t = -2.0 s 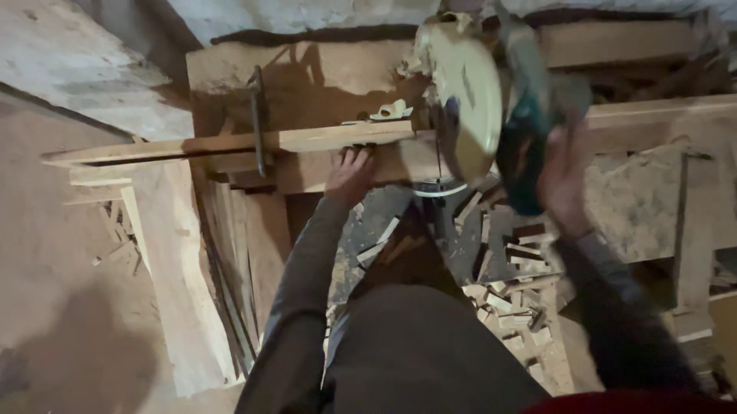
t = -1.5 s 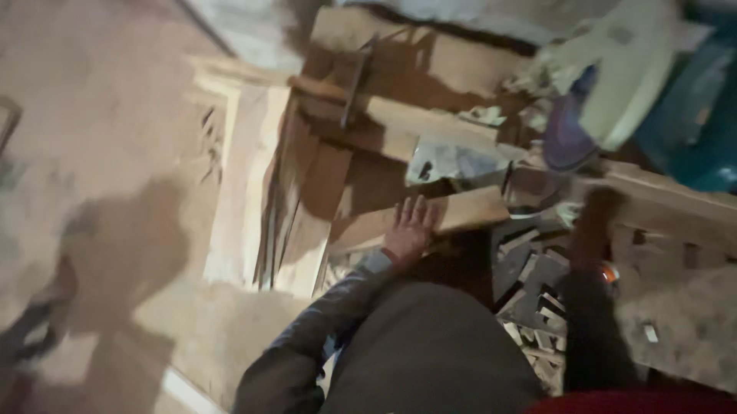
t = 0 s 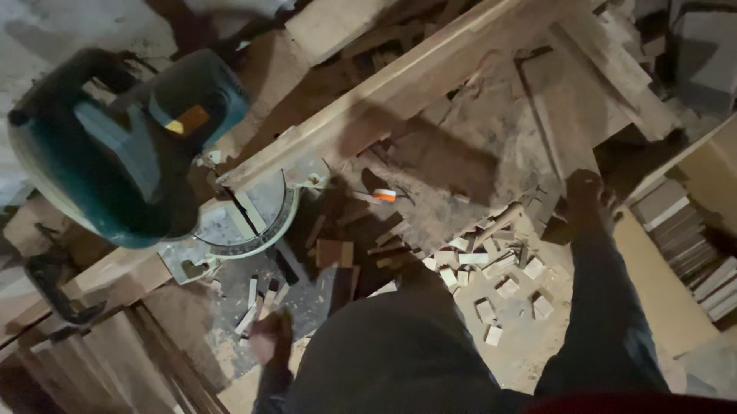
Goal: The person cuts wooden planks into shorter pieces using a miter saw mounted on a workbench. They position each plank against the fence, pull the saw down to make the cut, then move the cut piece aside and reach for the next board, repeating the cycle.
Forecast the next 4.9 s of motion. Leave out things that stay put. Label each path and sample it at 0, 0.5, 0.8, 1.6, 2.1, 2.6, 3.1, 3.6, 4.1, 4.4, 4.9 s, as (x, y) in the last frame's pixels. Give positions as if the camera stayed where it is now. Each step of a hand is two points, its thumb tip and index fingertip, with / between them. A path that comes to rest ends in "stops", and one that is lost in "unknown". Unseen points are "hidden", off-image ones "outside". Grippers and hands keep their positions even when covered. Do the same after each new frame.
brown wooden plank with wavy grain: (561, 127) (524, 180) (469, 198) (405, 218) (385, 229) (341, 230) (326, 168) (328, 156) (316, 156) (310, 167) (309, 167)
left hand: (284, 311)/(279, 324) (403, 277)/(418, 256) (408, 281)/(418, 243) (316, 280)/(320, 262) (290, 298)/(295, 281) (268, 314)/(260, 301) (265, 241)/(246, 225) (276, 222)/(248, 211) (272, 227)/(244, 217) (267, 229)/(242, 221) (254, 231)/(235, 224)
right hand: (557, 192)/(584, 178) (518, 241)/(486, 222) (403, 282)/(401, 256) (411, 299)/(409, 292) (465, 202)/(439, 200) (421, 158)/(381, 170) (383, 125)/(374, 126) (378, 133)/(378, 139) (371, 181)/(376, 166) (328, 194)/(308, 177) (323, 181)/(306, 173)

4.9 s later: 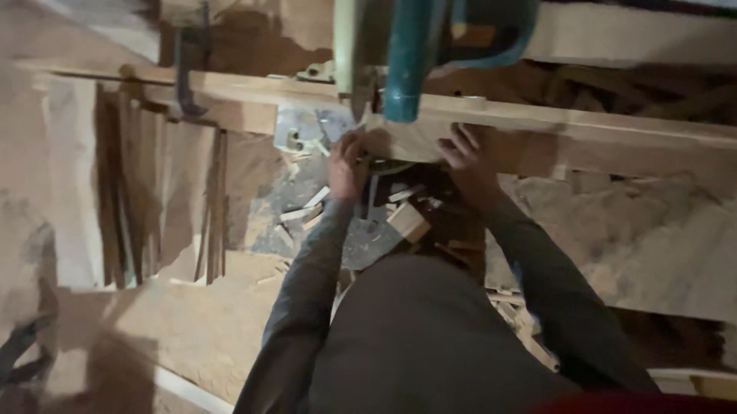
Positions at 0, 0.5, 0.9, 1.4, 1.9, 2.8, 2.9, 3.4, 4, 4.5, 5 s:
teal and cream miter saw head: (415, 46) (436, 36) (447, 31) (440, 38) (421, 86) (408, 100) (408, 101) (417, 11) (392, 21) stops
brown wooden plank with wavy grain: (461, 144) (464, 139) (465, 139) (462, 144) (461, 138) (483, 146) (484, 146) (467, 135) (486, 138) (465, 136) (465, 136)
right hand: (449, 161)/(442, 143) (442, 166)/(439, 140) (442, 161)/(439, 141) (441, 162)/(436, 140) (440, 138)/(444, 126) (445, 165)/(434, 149) (443, 161)/(433, 147) (446, 169)/(447, 144) (535, 159)/(549, 143) (475, 8)/(472, 1) outside

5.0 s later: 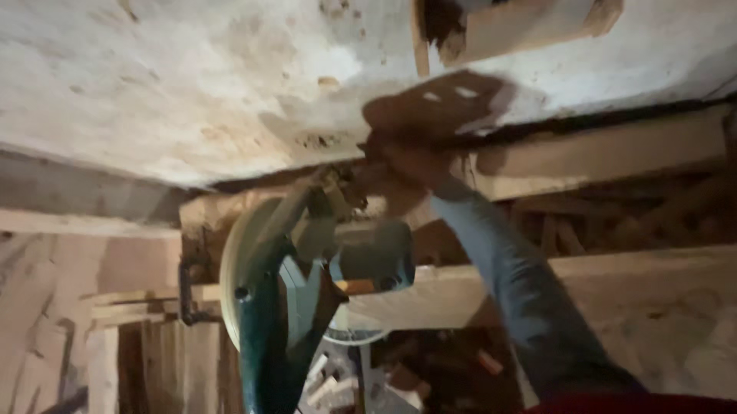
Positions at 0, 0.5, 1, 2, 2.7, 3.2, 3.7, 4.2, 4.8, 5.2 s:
short brown wooden plank: (201, 370) (201, 370) (201, 370) (201, 370) (201, 370) (201, 370) (201, 370) (201, 370) (241, 368) (258, 381)
brown wooden plank with wavy grain: (426, 305) (426, 305) (426, 305) (281, 315) (273, 316) (295, 302) (282, 312) stops
right hand: (384, 155)/(378, 147) (423, 150)/(418, 135) (552, 286)/(563, 273) (387, 310)/(389, 296) (380, 308)/(384, 293) (384, 311)/(388, 296) (372, 318)/(373, 303) stops

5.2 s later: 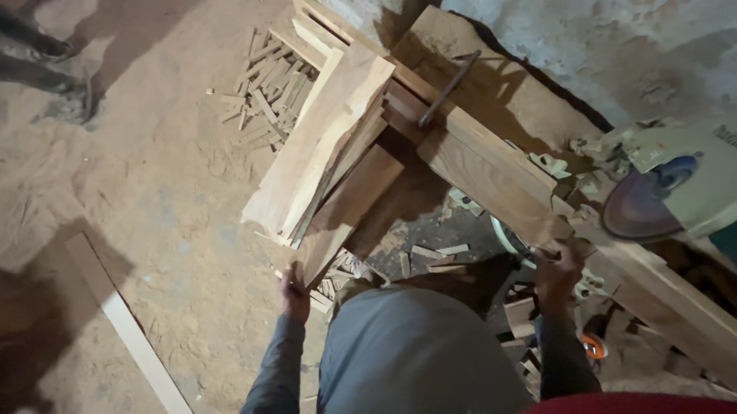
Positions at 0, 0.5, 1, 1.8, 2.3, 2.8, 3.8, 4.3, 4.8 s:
teal and cream miter saw head: (685, 190) (685, 190) (685, 190) (684, 239) (638, 242) (626, 251) (606, 250) (614, 238) (661, 237)
brown wooden plank with wavy grain: (493, 190) (490, 188) (492, 195) (475, 193) (476, 190) (470, 189) (472, 186) stops
left hand: (286, 268)/(287, 259) (386, 267)/(380, 243) (468, 207)/(489, 180) (464, 192)/(488, 175) (462, 215)/(495, 174) (462, 215)/(481, 180) (466, 213)/(486, 178) (465, 202)/(484, 180) (474, 204)/(484, 196)
right hand: (536, 249)/(552, 245) (528, 243)/(541, 238) (574, 266)/(595, 256) outside (676, 297)/(689, 280) (650, 298)/(661, 284) (611, 303)/(606, 290) (615, 299)/(633, 283) outside/(735, 258)

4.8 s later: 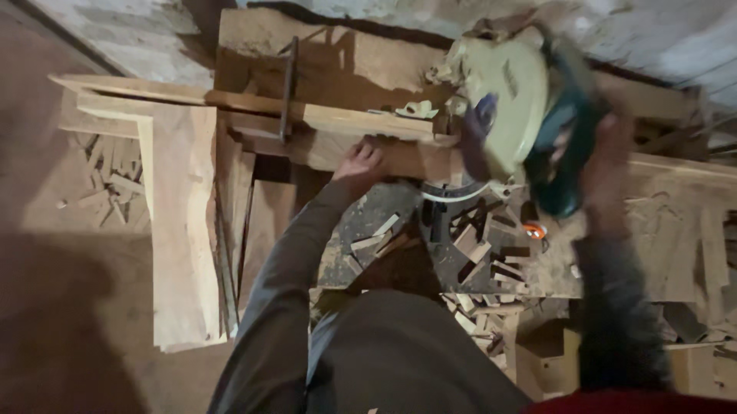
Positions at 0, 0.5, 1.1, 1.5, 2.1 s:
teal and cream miter saw head: (536, 121) (533, 84) stops
brown wooden plank with wavy grain: (374, 155) (408, 214) (272, 220) (241, 226) (237, 222)
left hand: (381, 174)/(386, 162) (405, 235)/(412, 216) (291, 234)/(272, 222) (293, 238)/(271, 237) (371, 365)/(361, 359)

